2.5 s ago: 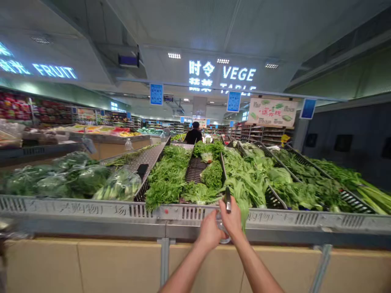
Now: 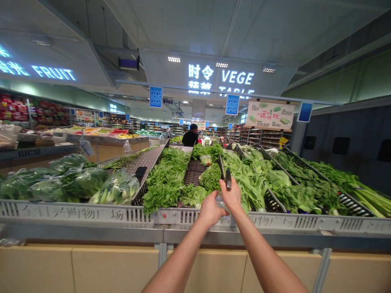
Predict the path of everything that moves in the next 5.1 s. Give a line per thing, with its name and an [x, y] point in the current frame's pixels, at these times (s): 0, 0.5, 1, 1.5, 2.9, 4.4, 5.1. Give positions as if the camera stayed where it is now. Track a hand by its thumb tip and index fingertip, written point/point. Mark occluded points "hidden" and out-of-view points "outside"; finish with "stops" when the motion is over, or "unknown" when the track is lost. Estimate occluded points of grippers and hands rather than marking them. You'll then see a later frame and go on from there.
clear spray bottle with black nozzle: [225, 194] [247, 205] [268, 212] [273, 228] [281, 232] [279, 221] [273, 209]
left hand: [229, 215]/[220, 193] [252, 227]/[240, 201] [277, 234]/[261, 209] [283, 253]/[265, 224] [292, 256]/[274, 227] [288, 245]/[274, 217] [281, 229]/[263, 203]
right hand: [222, 180]/[224, 181] [244, 189]/[244, 190] [264, 195]/[262, 195] [269, 209]/[266, 210] [276, 211]/[273, 210] [275, 207]/[272, 200] [270, 192]/[268, 193]

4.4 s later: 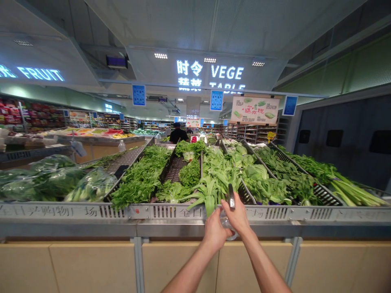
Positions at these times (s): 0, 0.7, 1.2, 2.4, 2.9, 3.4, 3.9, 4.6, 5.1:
clear spray bottle with black nozzle: [228, 213] [223, 202] [224, 208] [225, 217] [224, 214] [225, 223] [224, 229] [230, 221] [229, 218]
left hand: [233, 235]/[226, 209] [227, 220]/[218, 197] [228, 229]/[221, 206] [229, 236]/[223, 213] [229, 235]/[221, 211] [228, 243]/[223, 218] [228, 251]/[223, 226] [233, 240]/[228, 216] [234, 238]/[228, 214]
right hand: [224, 200]/[227, 194] [220, 186]/[222, 187] [220, 194]/[222, 191] [221, 200]/[223, 196] [221, 197]/[223, 197] [221, 206]/[224, 202] [221, 211]/[222, 208] [226, 203]/[228, 198] [225, 200]/[227, 197]

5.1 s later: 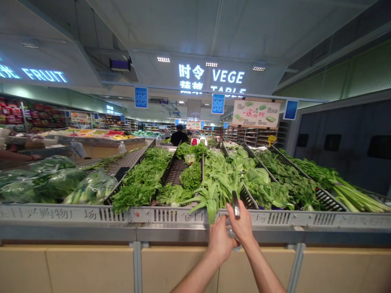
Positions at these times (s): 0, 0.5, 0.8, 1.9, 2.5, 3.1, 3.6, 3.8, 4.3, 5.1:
clear spray bottle with black nozzle: [232, 223] [235, 220] [235, 217] [190, 222] [177, 209] [121, 249] [78, 252] [69, 258] [64, 260] [53, 254]
left hand: [238, 244]/[231, 219] [239, 240]/[232, 218] [239, 236]/[233, 212] [190, 242]/[188, 216] [177, 227]/[177, 203] [116, 276]/[126, 241] [67, 278]/[88, 240] [60, 284]/[82, 244] [52, 289]/[75, 249] [38, 286]/[64, 242]
right hand: [229, 205]/[230, 202] [231, 201]/[233, 199] [231, 198]/[233, 197] [189, 202]/[190, 207] [173, 192]/[179, 190] [120, 225]/[125, 224] [79, 228]/[95, 220] [69, 232]/[88, 223] [67, 233]/[82, 228] [50, 234]/[77, 219]

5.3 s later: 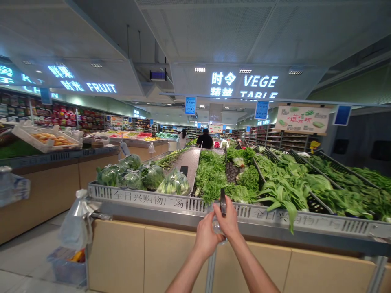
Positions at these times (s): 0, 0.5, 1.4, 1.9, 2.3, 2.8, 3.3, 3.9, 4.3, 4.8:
clear spray bottle with black nozzle: [219, 220] [223, 212] [221, 212] [221, 209] [222, 208] [222, 208] [224, 208] [224, 209] [225, 211] [226, 212]
left hand: [223, 237]/[219, 211] [225, 231]/[221, 206] [223, 229]/[220, 205] [224, 227]/[219, 204] [224, 226]/[219, 204] [225, 227]/[219, 203] [226, 227]/[221, 203] [228, 227]/[222, 205] [229, 229]/[222, 207] [230, 232]/[224, 208]
right hand: [216, 204]/[221, 195] [220, 195]/[221, 195] [218, 195]/[221, 193] [220, 190]/[221, 193] [220, 191]/[222, 192] [221, 190]/[222, 192] [222, 190]/[223, 193] [222, 191]/[223, 193] [222, 191]/[224, 196] [224, 194]/[225, 195]

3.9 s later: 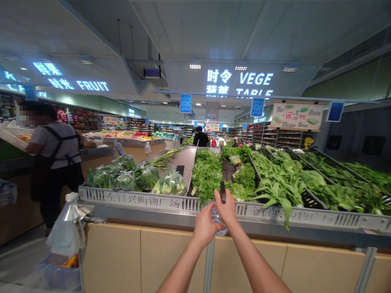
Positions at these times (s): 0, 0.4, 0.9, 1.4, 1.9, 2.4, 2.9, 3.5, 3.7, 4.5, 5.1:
left hand: [223, 228]/[217, 205] [224, 230]/[217, 207] [225, 233]/[219, 208] [227, 238]/[221, 212] [225, 234]/[218, 209] [222, 229]/[217, 207] [223, 230]/[217, 207] [221, 230]/[216, 207] [221, 230]/[215, 207] [221, 234]/[215, 210] unknown
right hand: [217, 191]/[218, 193] [217, 191]/[219, 195] [218, 194]/[220, 195] [219, 198]/[221, 198] [217, 197]/[219, 195] [216, 194]/[218, 193] [217, 193]/[218, 195] [215, 193]/[217, 194] [215, 193]/[217, 195] [215, 196]/[217, 198] [215, 198]/[216, 198]

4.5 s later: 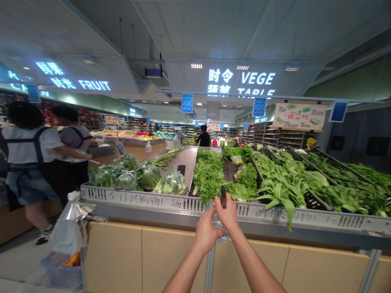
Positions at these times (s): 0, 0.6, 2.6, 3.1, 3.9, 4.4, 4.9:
clear spray bottle with black nozzle: [220, 215] [220, 217] hidden hidden [215, 171] [223, 181] [219, 185]
dark smartphone: [181, 170] [181, 170] [181, 167] [173, 165] stops

